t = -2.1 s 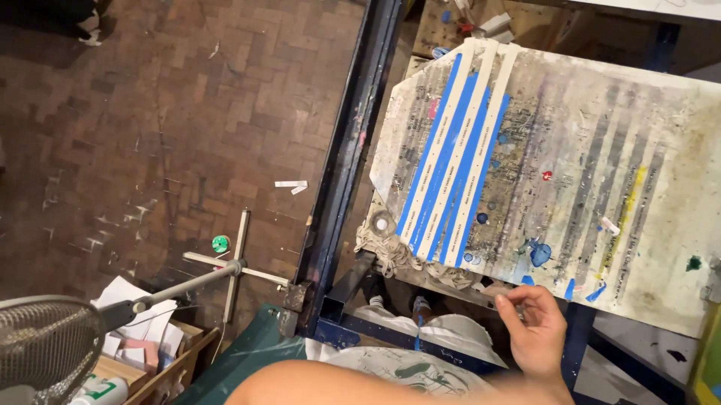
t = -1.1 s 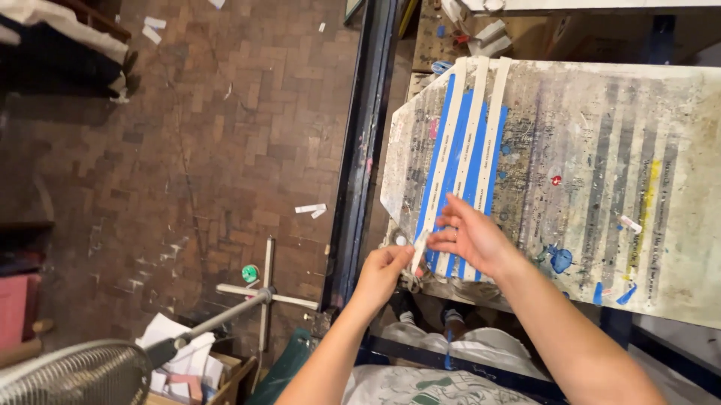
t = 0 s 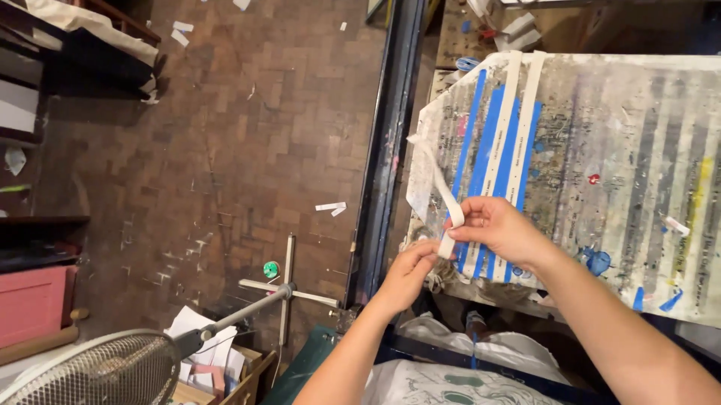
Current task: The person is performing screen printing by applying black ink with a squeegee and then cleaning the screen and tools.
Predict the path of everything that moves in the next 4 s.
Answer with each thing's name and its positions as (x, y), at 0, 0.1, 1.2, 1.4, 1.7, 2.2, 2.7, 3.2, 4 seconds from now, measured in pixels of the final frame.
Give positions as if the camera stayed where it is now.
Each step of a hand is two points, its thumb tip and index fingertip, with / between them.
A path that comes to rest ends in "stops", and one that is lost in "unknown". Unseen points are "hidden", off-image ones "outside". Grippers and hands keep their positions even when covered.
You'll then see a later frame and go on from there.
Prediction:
cream printed fabric ribbon: (443, 189) (446, 190) (446, 202) (446, 201) (445, 202) (445, 201) (444, 199) (470, 164) (473, 154)
left hand: (436, 255)/(448, 251) (437, 258)/(447, 256) (439, 277)/(443, 280) (438, 276)/(443, 280) (439, 277)/(444, 281) (439, 278)/(445, 282) (446, 224)/(449, 216) (494, 72)/(510, 17) (487, 62)/(513, 3)
right hand: (451, 236)/(453, 223) (451, 240)/(455, 226) (457, 245)/(462, 241) (457, 246)/(462, 241) (457, 247)/(463, 242) (457, 247)/(463, 242) (456, 247)/(462, 241) (454, 246)/(474, 201) (462, 250)/(466, 201)

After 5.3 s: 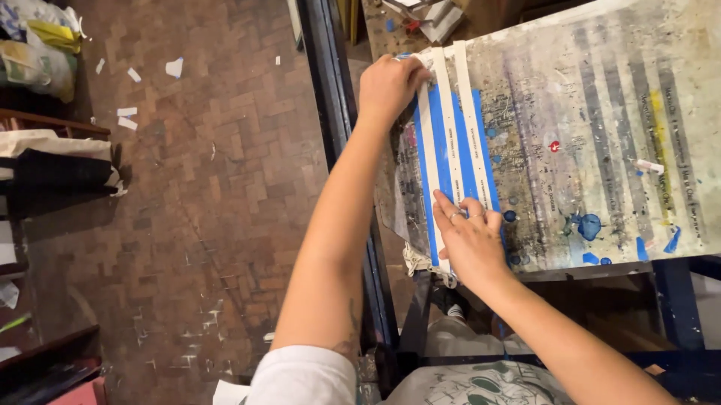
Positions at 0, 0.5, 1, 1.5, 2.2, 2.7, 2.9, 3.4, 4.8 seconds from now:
cream printed fabric ribbon: (430, 161) (433, 164) (424, 185) (410, 208) (414, 250) stops
cream printed fabric ribbon: (452, 150) (452, 150) (452, 150) (452, 150) (452, 150) (452, 150) (452, 150) (451, 182) (478, 209)
left hand: (427, 79)/(415, 73) (437, 139)/(420, 68) (441, 160)/(426, 65) (437, 166)/(437, 112) (446, 260)/(439, 191) (472, 165)/(425, 105) (476, 154)/(425, 100) (448, 143)/(412, 103) (490, 282)/(543, 258)
right hand: (459, 250)/(434, 203) (452, 252)/(436, 207) (446, 255)/(439, 205) (451, 278)/(442, 251) (491, 322)/(486, 300) (465, 323)/(477, 276) (466, 317)/(468, 288) (476, 296)/(466, 296) (524, 322)/(516, 316)

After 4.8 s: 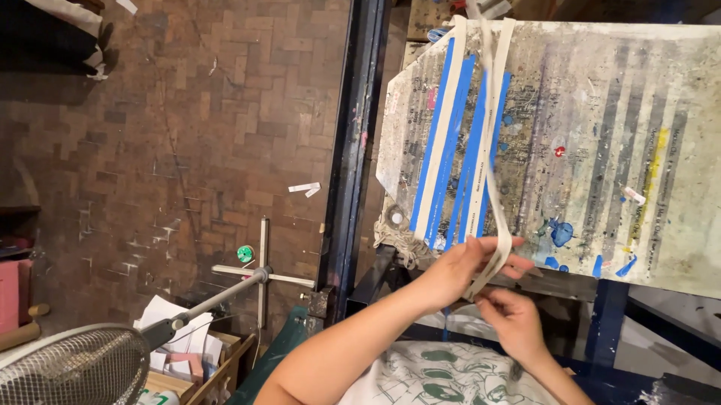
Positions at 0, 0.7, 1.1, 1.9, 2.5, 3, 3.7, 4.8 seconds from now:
cream printed fabric ribbon: (488, 169) (480, 199) (454, 200) (454, 199) (455, 199) (444, 196) (478, 149) (479, 144)
left hand: (476, 239)/(522, 240) (421, 263)/(453, 273) (434, 267)/(440, 264) (437, 265)/(442, 267) (435, 264)/(440, 269) (458, 221)/(444, 203) (498, 109)/(489, 104) (469, 106)/(469, 99)
right hand: (478, 301)/(472, 294) (454, 227)/(455, 218) (440, 243)/(453, 235) (441, 238)/(455, 230) (442, 238)/(456, 230) (446, 232)/(451, 183) (439, 242)/(454, 226) (438, 242)/(470, 188)

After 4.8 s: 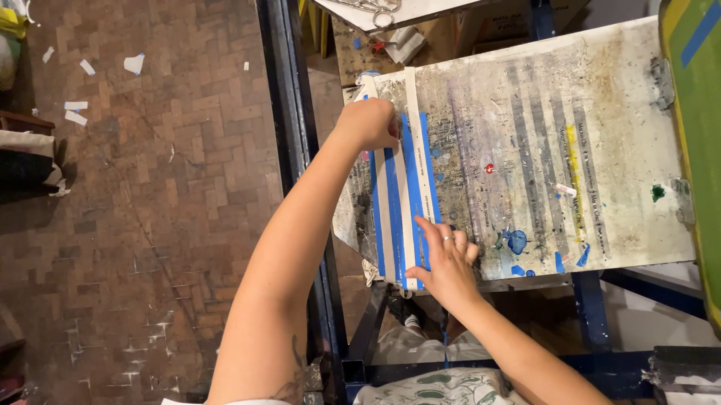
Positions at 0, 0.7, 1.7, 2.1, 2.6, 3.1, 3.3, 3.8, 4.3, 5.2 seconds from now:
cream printed fabric ribbon: (402, 189) (403, 187) (402, 197) (402, 213) (405, 225) (402, 231) (402, 231) (402, 231) (402, 222) (403, 212)
left hand: (396, 146)/(395, 140) (395, 141)/(397, 132) (407, 170)/(399, 148) (407, 207)/(400, 150) (411, 214)/(400, 144) (415, 210)/(397, 162) (418, 210)/(401, 141) (423, 192)/(386, 142) (408, 164)/(397, 138) (410, 150)/(403, 144)
right hand: (406, 277)/(418, 220) (406, 277)/(408, 220) (405, 277)/(405, 218) (409, 278)/(405, 231) (417, 313)/(412, 274) (423, 317)/(411, 272) (421, 312)/(410, 276) (450, 323)/(450, 288) (445, 310)/(446, 303) (410, 264)/(408, 248)

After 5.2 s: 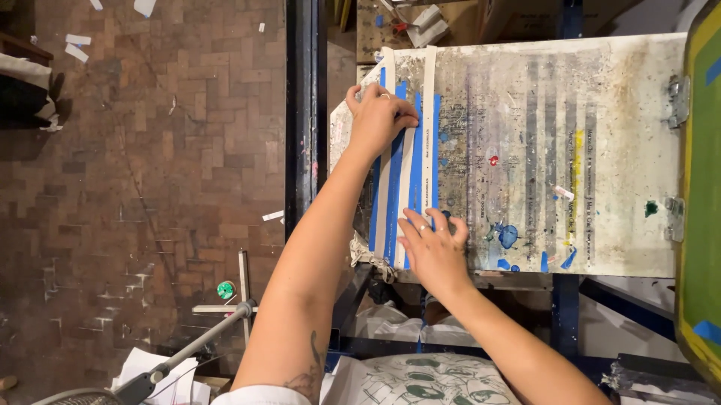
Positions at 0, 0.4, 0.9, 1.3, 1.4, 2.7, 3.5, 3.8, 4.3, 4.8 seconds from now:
cream printed fabric ribbon: (427, 155) (427, 155) (427, 155) (427, 155) (427, 155) (430, 160) (482, 178) (468, 168) (445, 160) (443, 166)
left hand: (420, 125)/(414, 118) (414, 125)/(409, 118) (409, 121)/(398, 90) (409, 121)/(394, 76) (410, 123)/(392, 74) (407, 198)/(415, 119) (490, 204)/(523, 216) (466, 251)/(485, 245) (476, 333)/(452, 268) (430, 285)/(433, 288)
right hand: (401, 238)/(402, 222) (393, 205)/(404, 150) (392, 211)/(403, 135) (390, 217)/(406, 136) (386, 217)/(404, 137) (436, 273)/(432, 268) (499, 318)/(495, 311) (480, 316)/(472, 310) (443, 225)/(449, 232) (435, 249)/(433, 246)

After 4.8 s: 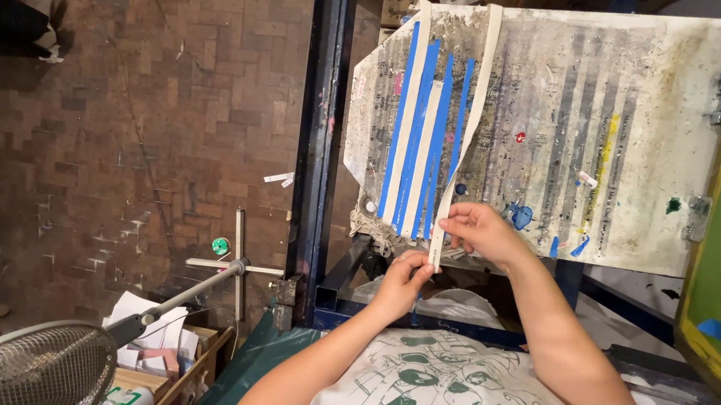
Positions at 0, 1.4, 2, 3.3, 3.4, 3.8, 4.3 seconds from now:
cream printed fabric ribbon: (465, 144) (464, 135) (455, 127) (452, 133) (451, 134) stops
left hand: (432, 265)/(435, 268) (436, 259)/(430, 238) (482, 24)/(494, 9) (487, 52)/(477, 26) (479, 69)/(477, 27) (465, 108)/(463, 32) (463, 110)/(479, 14)
right hand: (443, 229)/(441, 226) (442, 232)/(448, 224) (439, 232)/(454, 192) (454, 233)/(443, 177) (455, 233)/(443, 177) (452, 230)/(444, 176) (455, 265)/(434, 231)

